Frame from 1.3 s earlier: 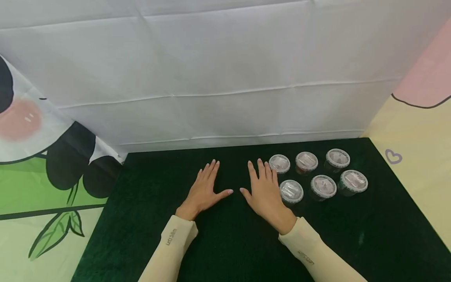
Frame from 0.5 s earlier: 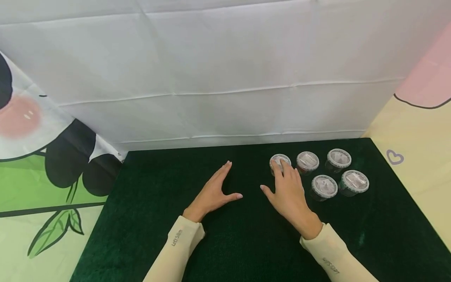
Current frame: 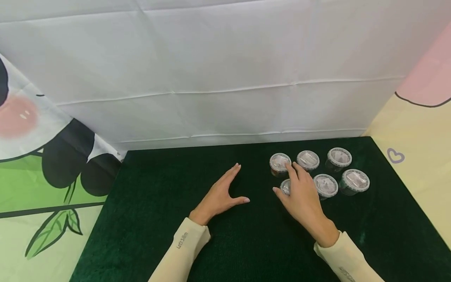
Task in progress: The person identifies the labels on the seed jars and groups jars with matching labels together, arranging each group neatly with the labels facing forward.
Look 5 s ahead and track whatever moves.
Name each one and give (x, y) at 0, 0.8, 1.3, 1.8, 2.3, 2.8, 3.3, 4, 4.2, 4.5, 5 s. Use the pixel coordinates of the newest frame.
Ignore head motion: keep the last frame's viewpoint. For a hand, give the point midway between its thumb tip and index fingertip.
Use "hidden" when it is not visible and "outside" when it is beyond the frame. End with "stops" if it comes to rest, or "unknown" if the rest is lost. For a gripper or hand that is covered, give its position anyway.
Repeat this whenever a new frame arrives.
seed jar with green label: (285, 188) (285, 188) (285, 188) (285, 188) (285, 188) (291, 191) (291, 190) (290, 193) (286, 194) (282, 192) (273, 192)
left hand: (238, 181) (250, 185) (258, 185) (266, 187) (272, 188) (276, 186) (278, 185) (277, 189) (274, 192) (269, 191) (261, 189)
right hand: (274, 176) (284, 186) (287, 191) (290, 191) (291, 192) (292, 191) (292, 191) (290, 193) (287, 193) (283, 191) (274, 188)

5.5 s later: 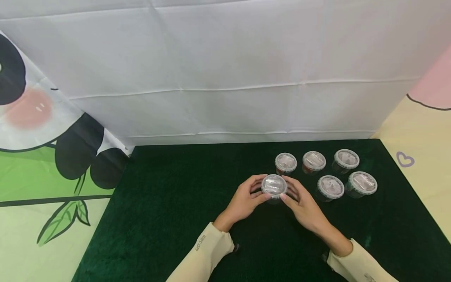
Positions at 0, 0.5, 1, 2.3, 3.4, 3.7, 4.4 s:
left hand: (262, 184) (260, 184) (259, 183) (257, 181) stops
right hand: (275, 185) (273, 185) (271, 182) (268, 181) stops

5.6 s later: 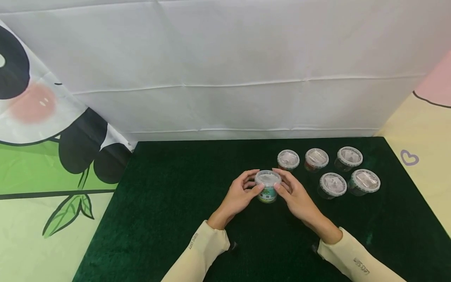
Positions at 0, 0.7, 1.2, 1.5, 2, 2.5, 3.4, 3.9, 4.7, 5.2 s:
seed jar with green label: (268, 186) (258, 181) (245, 178) (238, 175) (225, 171) (216, 169) (198, 164) (193, 162) stops
left hand: (255, 177) (246, 174) (234, 171) (226, 169) (213, 166) (205, 165) (186, 162) (182, 161) (181, 162) (177, 160)
right hand: (267, 176) (258, 172) (246, 169) (238, 166) (224, 163) (215, 161) (196, 159) stops

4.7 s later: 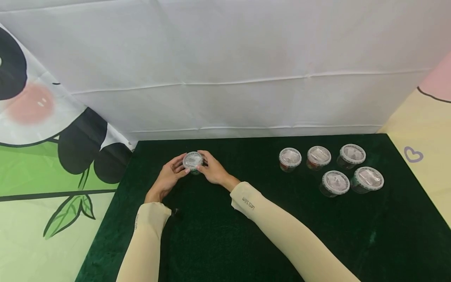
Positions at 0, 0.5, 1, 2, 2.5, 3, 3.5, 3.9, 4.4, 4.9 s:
left hand: (182, 161) (178, 159) (174, 152) (203, 157) (221, 163) (234, 166) (244, 165) (250, 163) (259, 163) (265, 161)
right hand: (192, 158) (195, 156) (204, 155) (226, 155) (239, 159) (255, 161) (267, 164) (277, 167) (286, 170) (288, 171)

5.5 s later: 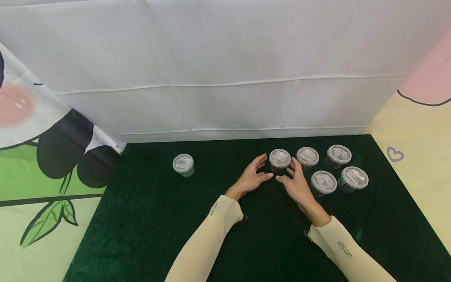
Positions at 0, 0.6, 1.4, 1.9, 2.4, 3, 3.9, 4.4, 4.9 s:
seed jar with red label: (280, 161) (280, 161) (275, 168) (270, 172) (268, 173) (265, 175) (263, 176) (259, 177) (258, 178)
left hand: (262, 163) (264, 163) (262, 164) (260, 167) (258, 167) (253, 169) (251, 170) (248, 170) (247, 171)
right hand: (278, 166) (278, 163) (274, 164) (270, 165) (268, 166) (265, 167) (262, 168) stops

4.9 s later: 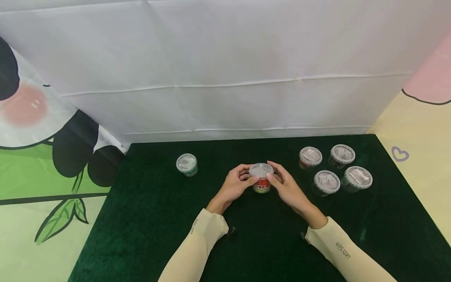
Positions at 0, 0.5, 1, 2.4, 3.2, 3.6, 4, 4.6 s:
seed jar with red label: (261, 177) (261, 177) (256, 175) (238, 164) stops
left hand: (250, 171) (249, 171) (245, 170) (227, 161) (228, 162) (224, 159) (222, 158) (232, 160)
right hand: (262, 168) (261, 168) (256, 169) (237, 159) (237, 160) (243, 156) (251, 156) (267, 158)

